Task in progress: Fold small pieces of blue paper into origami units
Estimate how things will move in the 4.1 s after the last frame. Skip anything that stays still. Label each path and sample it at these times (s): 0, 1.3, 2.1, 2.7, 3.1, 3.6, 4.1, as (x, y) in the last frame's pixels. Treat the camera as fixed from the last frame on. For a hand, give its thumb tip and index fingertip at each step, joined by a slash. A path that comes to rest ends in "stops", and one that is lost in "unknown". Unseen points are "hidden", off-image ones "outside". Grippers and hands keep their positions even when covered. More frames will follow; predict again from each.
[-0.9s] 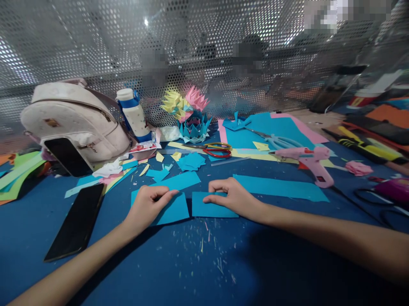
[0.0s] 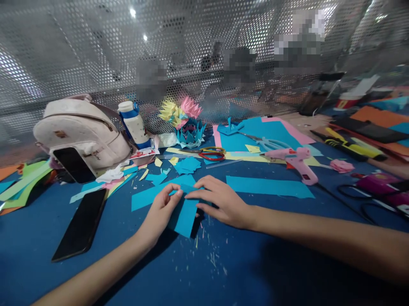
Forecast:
blue paper piece: (185, 214) (190, 197) (193, 200) (193, 200) (194, 201) (195, 205) (192, 200)
left hand: (186, 190)/(183, 193) (186, 194)/(181, 195) (188, 197)/(184, 194) (188, 198)/(183, 197) (187, 198)/(182, 200) (189, 200)/(183, 203) (185, 195)/(180, 198)

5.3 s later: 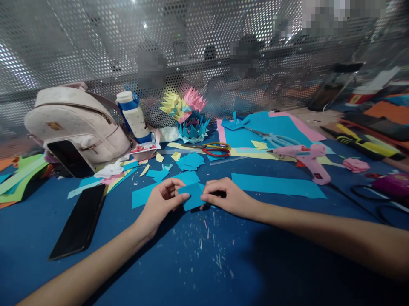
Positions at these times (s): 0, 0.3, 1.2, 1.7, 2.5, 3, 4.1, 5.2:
blue paper piece: (192, 196) (194, 203) (199, 215) (200, 215) (201, 215) (199, 213) (201, 217) (192, 207)
left hand: (190, 193)/(185, 188) (195, 201)/(187, 193) (197, 204)/(196, 203) (196, 202)/(197, 202) (196, 202)/(197, 204) (197, 202)/(195, 201) (198, 206)/(192, 212) (193, 197)/(190, 199)
right hand: (199, 196)/(204, 208) (201, 194)/(194, 191) (200, 204)/(199, 204) (200, 204)/(199, 204) (200, 205)/(200, 205) (200, 203)/(200, 203) (200, 204)/(202, 207) (205, 187)/(200, 200)

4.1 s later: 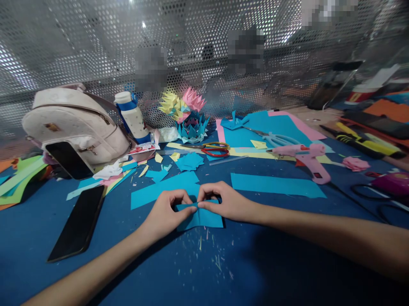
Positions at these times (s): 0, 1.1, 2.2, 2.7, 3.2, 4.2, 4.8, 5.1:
blue paper piece: (199, 218) (190, 208) (191, 207) (192, 210) (196, 210) (192, 207) stops
left hand: (196, 207)/(190, 212) (192, 198)/(189, 200) (194, 202)/(196, 179) (195, 203)/(197, 181) unknown
right hand: (199, 205)/(201, 208) (203, 188)/(198, 201) (195, 207)/(193, 195) (195, 207)/(195, 200) (197, 194)/(202, 202) (196, 201)/(205, 207) (196, 207)/(211, 211) (197, 208)/(213, 211)

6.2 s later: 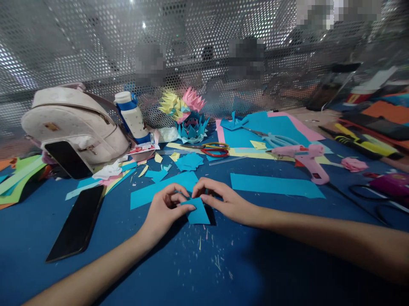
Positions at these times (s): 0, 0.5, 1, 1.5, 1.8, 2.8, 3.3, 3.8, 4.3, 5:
blue paper piece: (197, 212) (197, 214) (195, 211) (199, 211) (197, 214) (198, 215) (197, 214) (197, 215) (194, 211) (190, 202)
left hand: (196, 205)/(188, 198) (196, 203)/(188, 201) (193, 199)/(185, 204) (190, 197)/(184, 202) (195, 203)/(193, 200) (195, 203)/(195, 205) (194, 204)/(191, 208) (194, 203)/(191, 210) (193, 202)/(186, 207) (194, 203)/(187, 205)
right hand: (199, 195)/(194, 198) (199, 202)/(194, 200) (197, 208)/(199, 205) (196, 208)/(198, 204) (197, 206)/(196, 205) (200, 206)/(201, 209) (197, 205)/(197, 204) (197, 205)/(200, 205) (196, 202)/(203, 201) (196, 200)/(201, 195)

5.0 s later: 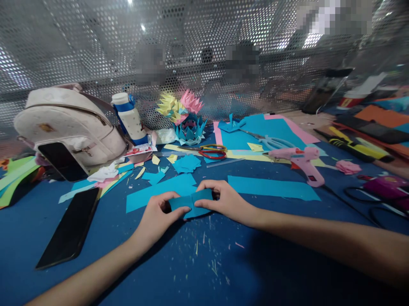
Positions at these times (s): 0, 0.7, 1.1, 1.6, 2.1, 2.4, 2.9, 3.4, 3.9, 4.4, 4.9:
blue paper piece: (187, 205) (184, 204) (184, 197) (182, 198) (182, 194) (181, 194) (179, 194) (178, 194) (175, 192) (180, 189) (187, 195)
small blue paper square: hidden hidden hidden hidden hidden hidden (201, 190) (201, 190) (203, 186) (200, 190) (196, 196)
left hand: (191, 206)/(184, 208) (188, 200)/(178, 207) (189, 202)/(183, 206) (189, 200)/(182, 205) (186, 198)/(181, 205) (186, 199)/(180, 206) (186, 198)/(181, 206) (186, 199)/(181, 207) (184, 197)/(180, 203) (181, 192)/(186, 207) (188, 202)/(191, 218)
right hand: (193, 203)/(198, 198) (193, 202)/(206, 200) (195, 197)/(199, 193) (193, 201)/(199, 197) (194, 200)/(197, 199) (193, 199)/(197, 197) (194, 198)/(197, 196) (194, 197)/(198, 198) stops

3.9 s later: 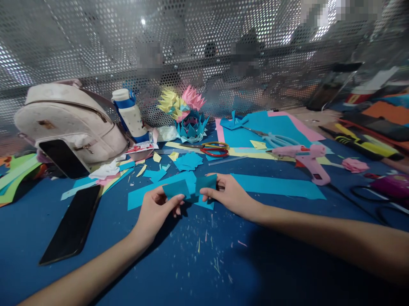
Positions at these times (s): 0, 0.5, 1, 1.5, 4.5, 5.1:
blue paper piece: (176, 190) (182, 187) (189, 193) (189, 175) (191, 163) (191, 163)
blue paper rectangle: (205, 202) (205, 202) (205, 202) (205, 202) (193, 197) (193, 199)
small blue paper square: (206, 184) (202, 188) (198, 194) (192, 172) (193, 162) (193, 162)
left hand: (186, 195)/(181, 201) (183, 190)/(188, 205) (190, 200)/(193, 216) (189, 200)/(198, 210) (188, 230)/(197, 223) (178, 190)/(178, 185)
right hand: (197, 192)/(202, 192) (197, 192)/(200, 200) (197, 192)/(197, 199) (199, 167)/(194, 165) (195, 189)/(197, 190) (194, 195)/(195, 194)

